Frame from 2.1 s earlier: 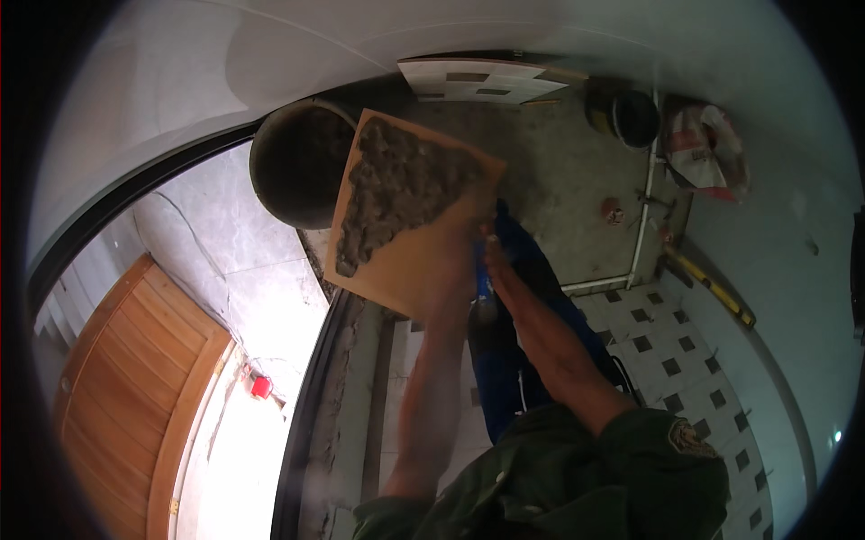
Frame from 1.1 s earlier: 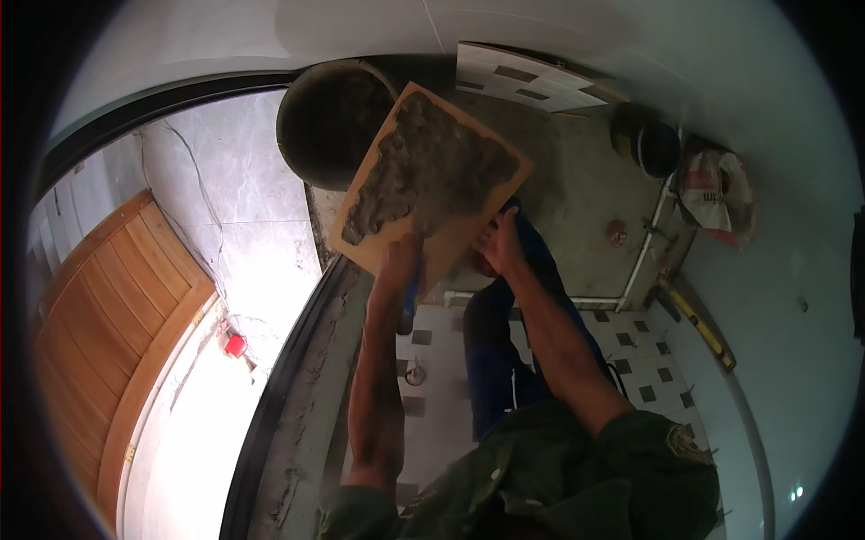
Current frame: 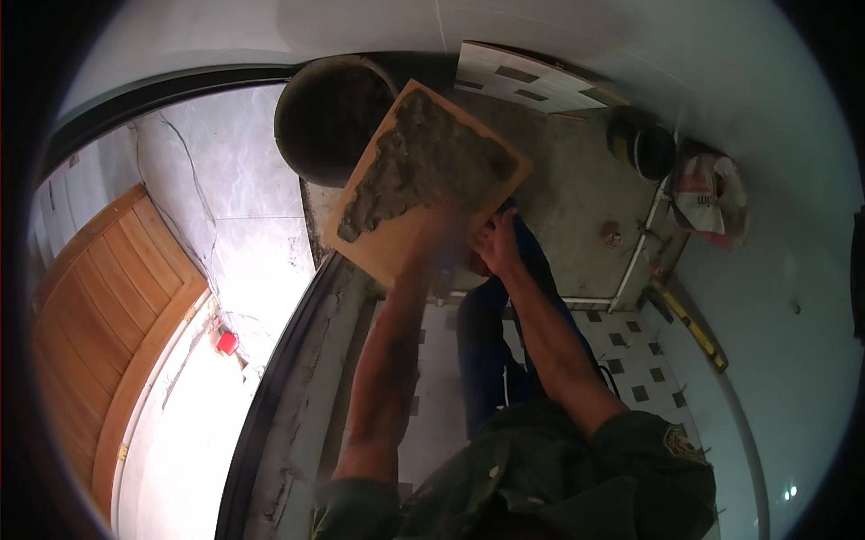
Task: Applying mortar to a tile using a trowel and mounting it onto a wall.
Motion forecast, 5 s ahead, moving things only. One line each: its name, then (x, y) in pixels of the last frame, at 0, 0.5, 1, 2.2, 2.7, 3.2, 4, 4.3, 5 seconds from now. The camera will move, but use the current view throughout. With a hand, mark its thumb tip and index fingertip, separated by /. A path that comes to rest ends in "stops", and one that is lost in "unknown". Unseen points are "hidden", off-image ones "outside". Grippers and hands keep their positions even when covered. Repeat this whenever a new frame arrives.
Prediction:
trowel with blue handle: (450, 236) (435, 248) (397, 264) (393, 271) (420, 254) (439, 246) (416, 198) (405, 206) (428, 183)
left hand: (462, 191)/(469, 211) (449, 244)/(445, 237) (400, 265)/(401, 264) (405, 265)/(408, 265) (431, 251)/(424, 241) (451, 244)/(437, 245) (426, 205)/(423, 202) (413, 204)/(409, 210) (436, 184)/(436, 189)

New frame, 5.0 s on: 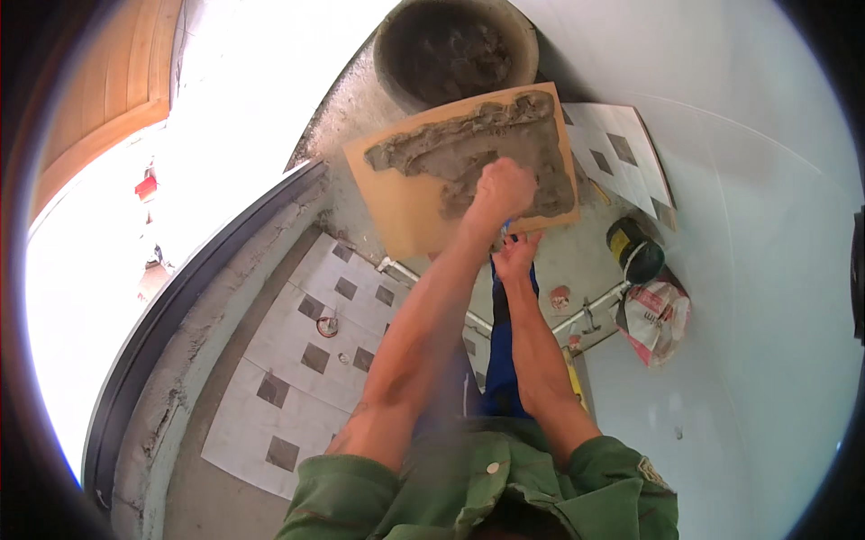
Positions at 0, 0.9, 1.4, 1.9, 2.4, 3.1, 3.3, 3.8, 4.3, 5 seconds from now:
trowel with blue handle: (515, 181) (481, 236) (498, 184) (474, 252) (427, 215) (434, 256) (493, 181) (497, 184) (455, 176) (501, 213)
left hand: (523, 188)/(516, 190) (490, 251)/(482, 241) (511, 191)/(497, 196) (481, 246)/(475, 252) (433, 211)/(430, 219) (448, 249)/(438, 258) (501, 174)/(489, 188) (496, 177)/(498, 196) (476, 190)/(458, 183) (491, 190)/(504, 212)

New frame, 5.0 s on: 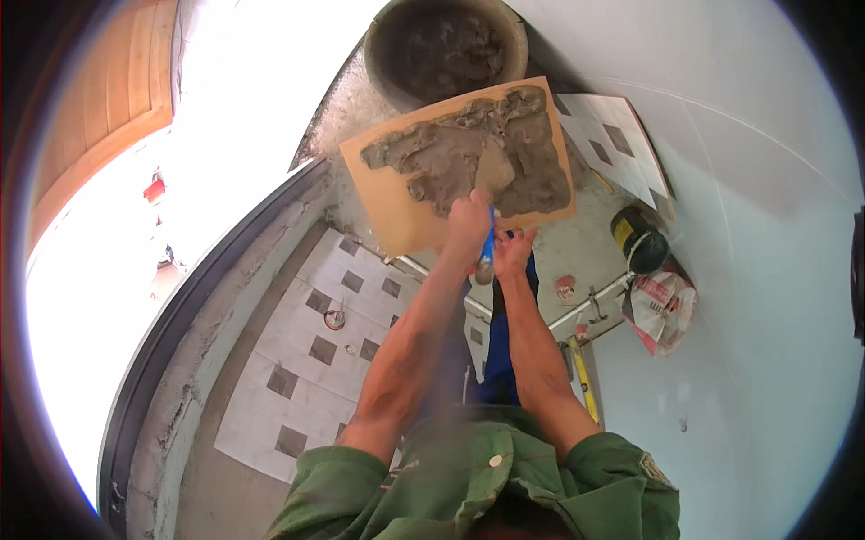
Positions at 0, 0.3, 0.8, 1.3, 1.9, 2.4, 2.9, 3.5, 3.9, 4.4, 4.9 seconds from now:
rectangular tile with orange back: (459, 165) (453, 166) (464, 162) (478, 161) (464, 163) (460, 164) (452, 168) (462, 166) stops
trowel with blue handle: (488, 207) (482, 213) (514, 201) (523, 241) (524, 237) (449, 242) (386, 246) (373, 225) (354, 215) (401, 61) (422, 84)
left hand: (477, 184)/(491, 206) (469, 196)/(487, 209) (510, 182)/(519, 204) (519, 221)/(520, 236) (539, 239)/(522, 237) (462, 241)/(448, 249) (390, 248)/(382, 251) (375, 227)/(365, 229) (357, 210)/(349, 220) (407, 72)/(403, 74) (419, 90)/(414, 91)
right hand: (539, 220)/(512, 204) (531, 219)/(503, 205) (539, 217)/(525, 199) (545, 223)/(531, 208) (531, 236)/(508, 220) (536, 223)/(507, 210) (534, 217)/(506, 209) (540, 215)/(512, 209) unknown

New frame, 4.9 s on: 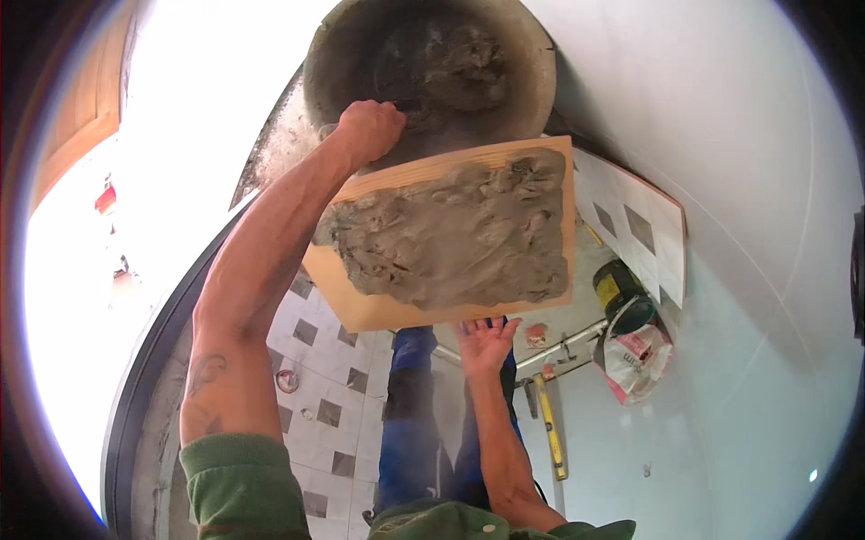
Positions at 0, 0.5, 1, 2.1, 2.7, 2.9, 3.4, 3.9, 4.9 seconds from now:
trowel with blue handle: (389, 115) (413, 130) (440, 121) (308, 335) (261, 299) (263, 317) (265, 320) (318, 342) (352, 356)
left hand: (384, 126)/(378, 125) (407, 132)/(393, 140) (440, 110)/(432, 127) (323, 348)/(312, 345) (270, 309)/(261, 310) (265, 323)/(257, 323) (261, 318)/(260, 321) (325, 346)/(326, 340) (358, 363)/(357, 351)
right hand: (520, 311)/(491, 293) (508, 314)/(486, 296) (511, 318)/(488, 296) (504, 295)/(490, 285) (496, 291)/(483, 282) (492, 296)/(477, 285) (500, 288)/(486, 281) (503, 290)/(487, 281) (508, 285)/(491, 276)

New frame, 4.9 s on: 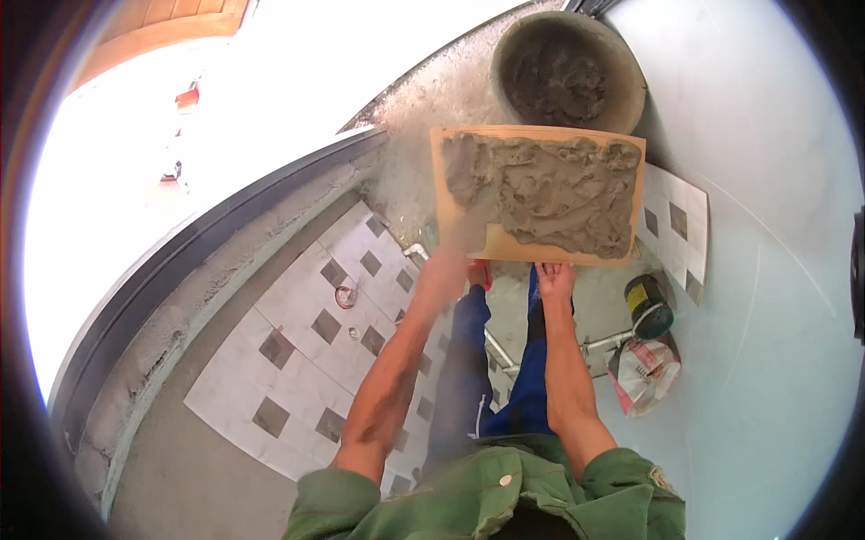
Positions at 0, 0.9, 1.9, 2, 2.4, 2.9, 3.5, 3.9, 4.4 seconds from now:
trowel with blue handle: (457, 252) (494, 241) (440, 262) (447, 260) (448, 261) (474, 267) (498, 283) (440, 269) (422, 278)
left hand: (462, 258)/(460, 251) (500, 252)/(489, 252) (445, 259)/(443, 265) (448, 256)/(444, 262) (452, 259)/(447, 262) (482, 276)/(477, 278) (501, 296)/(501, 293) (442, 272)/(434, 276) (428, 276)/(420, 283)

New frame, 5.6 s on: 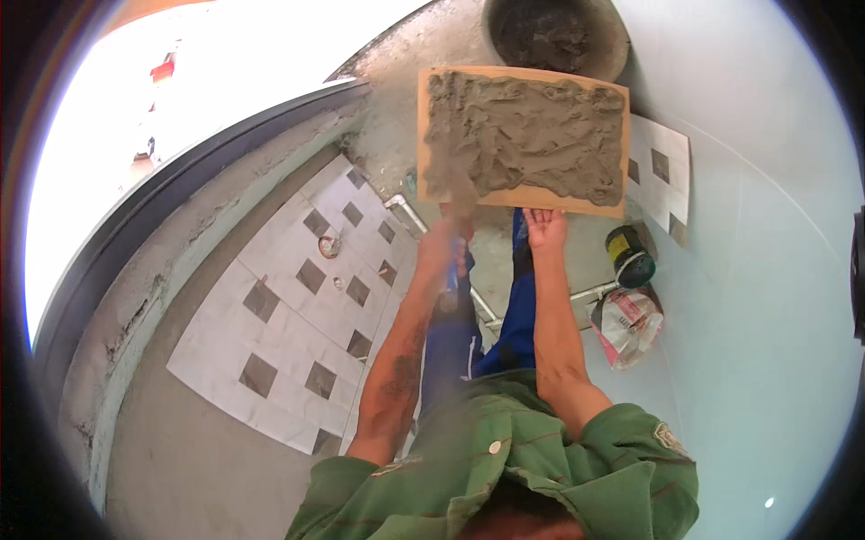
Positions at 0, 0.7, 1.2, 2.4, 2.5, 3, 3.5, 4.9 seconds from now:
rectangular tile with orange back: (523, 138) (531, 136) (551, 136) (537, 139) (548, 143) (543, 135) (531, 136) (360, 496)
trowel with blue handle: (456, 227) (508, 226) (535, 233) (562, 28) (582, 17) (582, 17) (582, 17) hidden
left hand: (447, 217)/(461, 235) (512, 210)/(519, 232) (544, 215)/(545, 232) (589, 25)/(565, 33) (558, 7)/(541, 22) (420, 94)/(432, 102) (420, 123)/(438, 124) (443, 538)/(428, 530)
right hand: (563, 200)/(549, 191) (580, 213)/(561, 196) (595, 213)/(582, 207) (580, 218)/(562, 205) (593, 217)/(574, 204) (641, 197)/(616, 177) (657, 133)/(644, 117) (328, 402)/(333, 381)

